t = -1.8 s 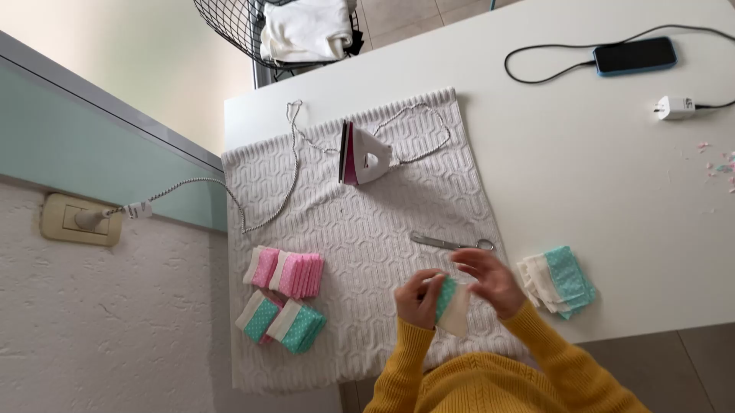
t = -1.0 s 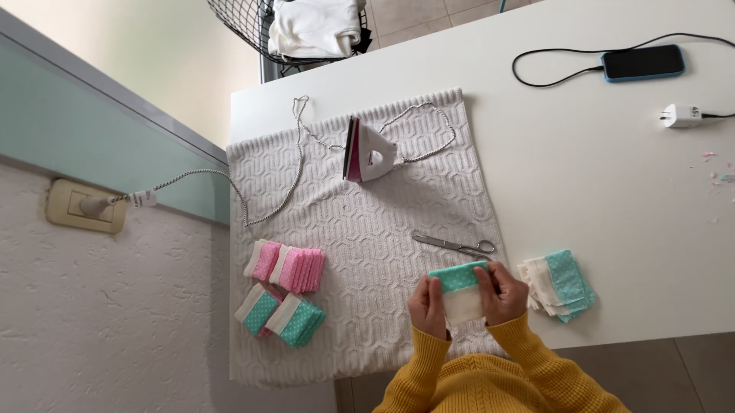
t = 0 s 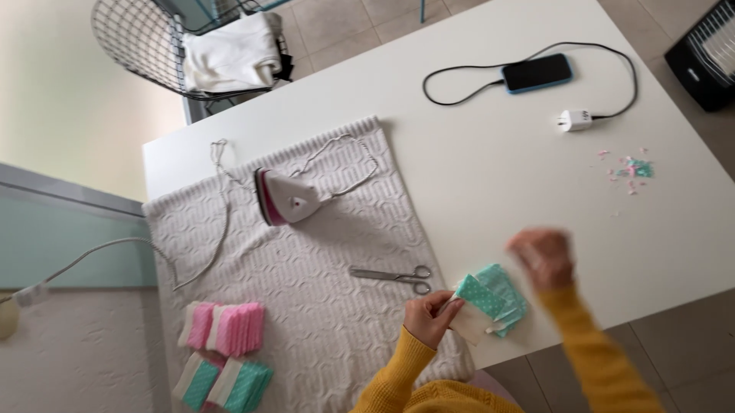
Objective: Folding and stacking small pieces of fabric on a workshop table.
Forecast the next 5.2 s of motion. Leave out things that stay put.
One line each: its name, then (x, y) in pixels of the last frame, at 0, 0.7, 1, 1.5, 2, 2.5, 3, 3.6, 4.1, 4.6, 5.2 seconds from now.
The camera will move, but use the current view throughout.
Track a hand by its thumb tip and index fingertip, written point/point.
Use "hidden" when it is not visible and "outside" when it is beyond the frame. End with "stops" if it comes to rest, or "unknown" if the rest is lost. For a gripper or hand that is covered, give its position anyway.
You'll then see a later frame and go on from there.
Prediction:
teal polka-dot and cream fabric pouch: (472, 306) (472, 295) (435, 295) (300, 366) (230, 385) (237, 385) stops
teal polka-dot and cream fabric pouch: (501, 294) (501, 294) (501, 294) (501, 294) (501, 294) (501, 294) (501, 294) (490, 291) (485, 298) (473, 303) (440, 304)
left hand: (460, 302)/(462, 296) (469, 293)/(466, 285) (425, 294)/(420, 284) (293, 363)/(275, 357) (232, 390)/(202, 396) (244, 375)/(225, 361) (396, 332)/(393, 310) (471, 302)/(477, 295) (467, 303)/(466, 297) (457, 307)/(451, 303) (430, 323)/(432, 315)
right hand: (514, 248)/(515, 243) (476, 284)/(474, 264) (442, 279)/(443, 274) (308, 348)/(313, 338) (245, 373)/(247, 353) (392, 326)/(395, 321) (481, 304)/(490, 300) (491, 307)/(492, 302) (490, 313)/(493, 308) (475, 319)/(482, 310) (442, 315)/(448, 311)

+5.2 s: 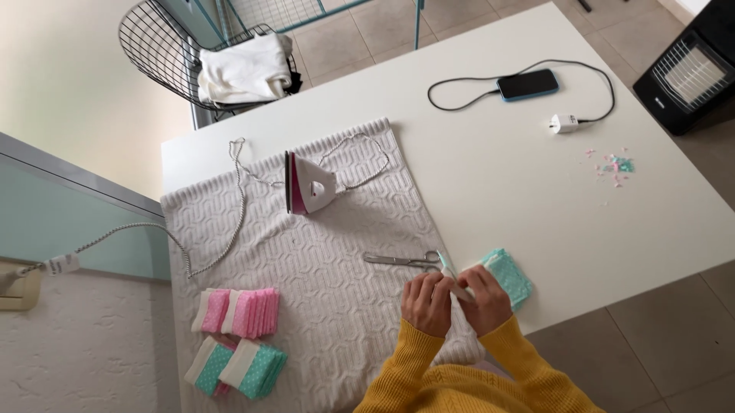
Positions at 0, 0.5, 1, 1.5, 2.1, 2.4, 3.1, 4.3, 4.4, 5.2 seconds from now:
teal polka-dot and cream fabric pouch: (452, 279) (441, 284) (438, 290) (439, 294) (446, 293) (451, 294) (451, 311) (439, 307) stops
left hand: (447, 287)/(449, 278) (436, 284)/(425, 275) (431, 286)/(423, 294) (435, 285)/(427, 275) (417, 280)/(439, 291) (418, 281)/(432, 294) (432, 296)/(438, 297) (417, 291)/(414, 292) (416, 291)/(414, 292) (408, 280)/(410, 283)
right hand: (456, 286)/(462, 280) (454, 294)/(461, 285) (440, 298)/(447, 293) (447, 298)/(451, 291) (462, 297)/(445, 288) (475, 286)/(465, 296) (469, 296)/(454, 306) (460, 287)/(451, 293) (464, 286)/(455, 293) (444, 301)/(446, 274)

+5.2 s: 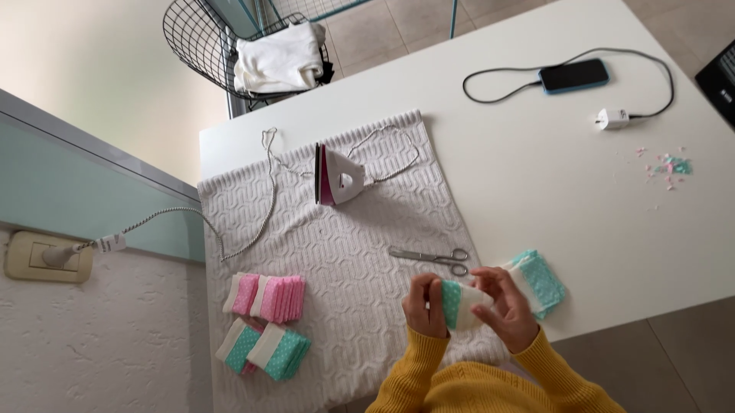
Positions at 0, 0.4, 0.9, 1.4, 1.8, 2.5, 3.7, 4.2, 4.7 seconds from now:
teal polka-dot and cream fabric pouch: (463, 305) (462, 304) (460, 297) (462, 306) (466, 312) (478, 302) (267, 354) (284, 354) (279, 348)
left hand: (434, 279)/(436, 281) (442, 283)/(443, 282) (426, 280)/(429, 279) (457, 290)/(452, 281) (456, 289)/(453, 288) (461, 293)/(453, 291) (256, 363)/(246, 366) (274, 350)/(262, 339) (314, 355)/(313, 338)
right hand: (470, 302)/(474, 274) (467, 293)/(470, 283) (466, 293)/(464, 277) (478, 296)/(478, 288) (486, 301)/(483, 283) (485, 278)/(483, 275) (267, 336)/(276, 326) (287, 334)/(284, 325) (429, 308)/(427, 302)

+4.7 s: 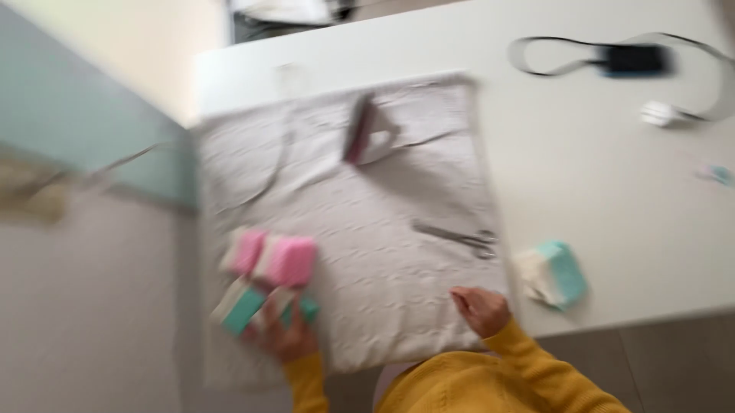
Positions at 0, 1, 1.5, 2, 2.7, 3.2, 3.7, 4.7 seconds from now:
teal polka-dot and cream fabric pouch: (551, 273) (551, 280) (516, 272) (521, 282) (504, 285) (496, 279) (512, 292) (485, 290)
left hand: (333, 329)/(335, 312) (560, 290)/(573, 275) (532, 266)/(531, 269) (540, 304)/(540, 297) (503, 265)/(507, 285) (495, 269)/(504, 262) (520, 295)/(536, 296) (498, 286)/(495, 281)
right hand: (456, 293)/(456, 286) (572, 292)/(581, 290) (546, 284)/(556, 280) (545, 267)/(559, 257) (549, 287)/(531, 294) (539, 281)/(524, 284) (550, 276)/(543, 297) (514, 306)/(506, 298)

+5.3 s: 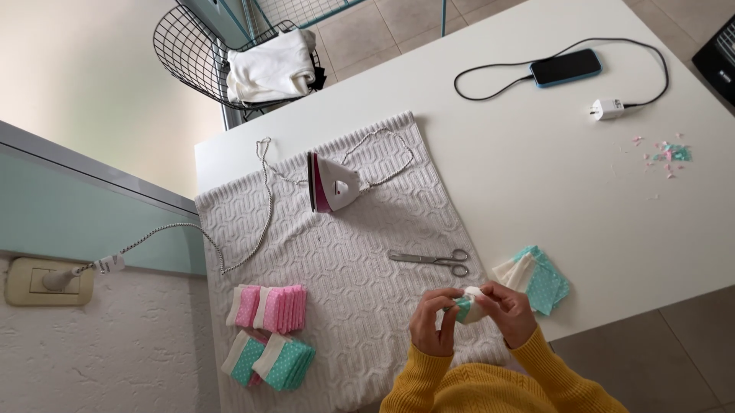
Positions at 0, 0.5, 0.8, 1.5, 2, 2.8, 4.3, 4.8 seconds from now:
teal polka-dot and cream fabric pouch: (469, 305) (473, 306) (467, 309) (456, 302) (445, 298) (461, 306) (349, 344) (269, 362)
left hand: (456, 303)/(451, 302) (457, 310)/(450, 308) (441, 302)/(442, 304) (436, 292)/(451, 285) (434, 288)/(435, 286) (451, 300)/(443, 306) (331, 330)/(329, 323) (270, 359)/(259, 367)
right hand: (482, 296)/(476, 298) (483, 294)/(473, 297) (501, 292)/(486, 300) (465, 307)/(467, 296) (462, 337)/(465, 311) (478, 290)/(474, 289) (360, 330)/(362, 319) (402, 313)/(396, 305)

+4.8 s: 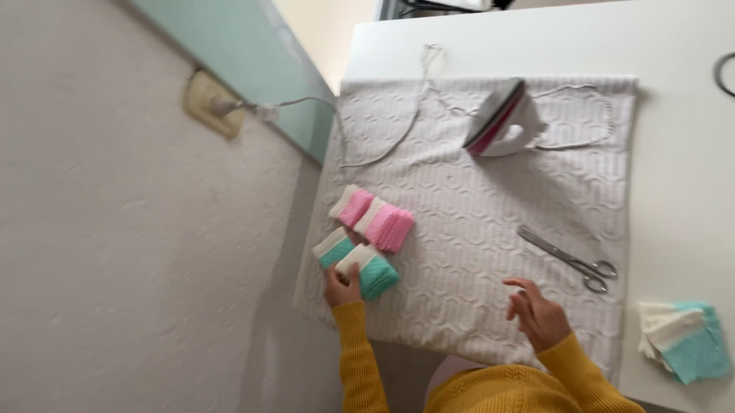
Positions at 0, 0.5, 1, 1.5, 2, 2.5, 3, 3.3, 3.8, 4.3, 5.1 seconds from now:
teal polka-dot and cream fabric pouch: (683, 343) (683, 343) (693, 354) (635, 341) (620, 310) (607, 315) (596, 317) (643, 336) (603, 320) (606, 317) (588, 317)
left hand: (356, 264)/(342, 265) (382, 262)/(358, 243) (603, 312)/(617, 297) (615, 329)/(620, 327) (597, 304)/(600, 301) (609, 304)/(582, 309) (605, 304)/(600, 294) (628, 362)/(629, 353) (586, 288)/(600, 314) (588, 300)/(599, 318) (575, 289)/(582, 294)
right hand: (515, 294)/(507, 282) (653, 364)/(668, 363) (715, 362)/(725, 359) (659, 344)/(684, 345) (647, 320)/(661, 317) (609, 321)/(640, 317) (600, 322)/(621, 319) (642, 312)/(662, 296) (633, 340)/(607, 328) (633, 318)/(624, 320) (628, 335)/(604, 341)

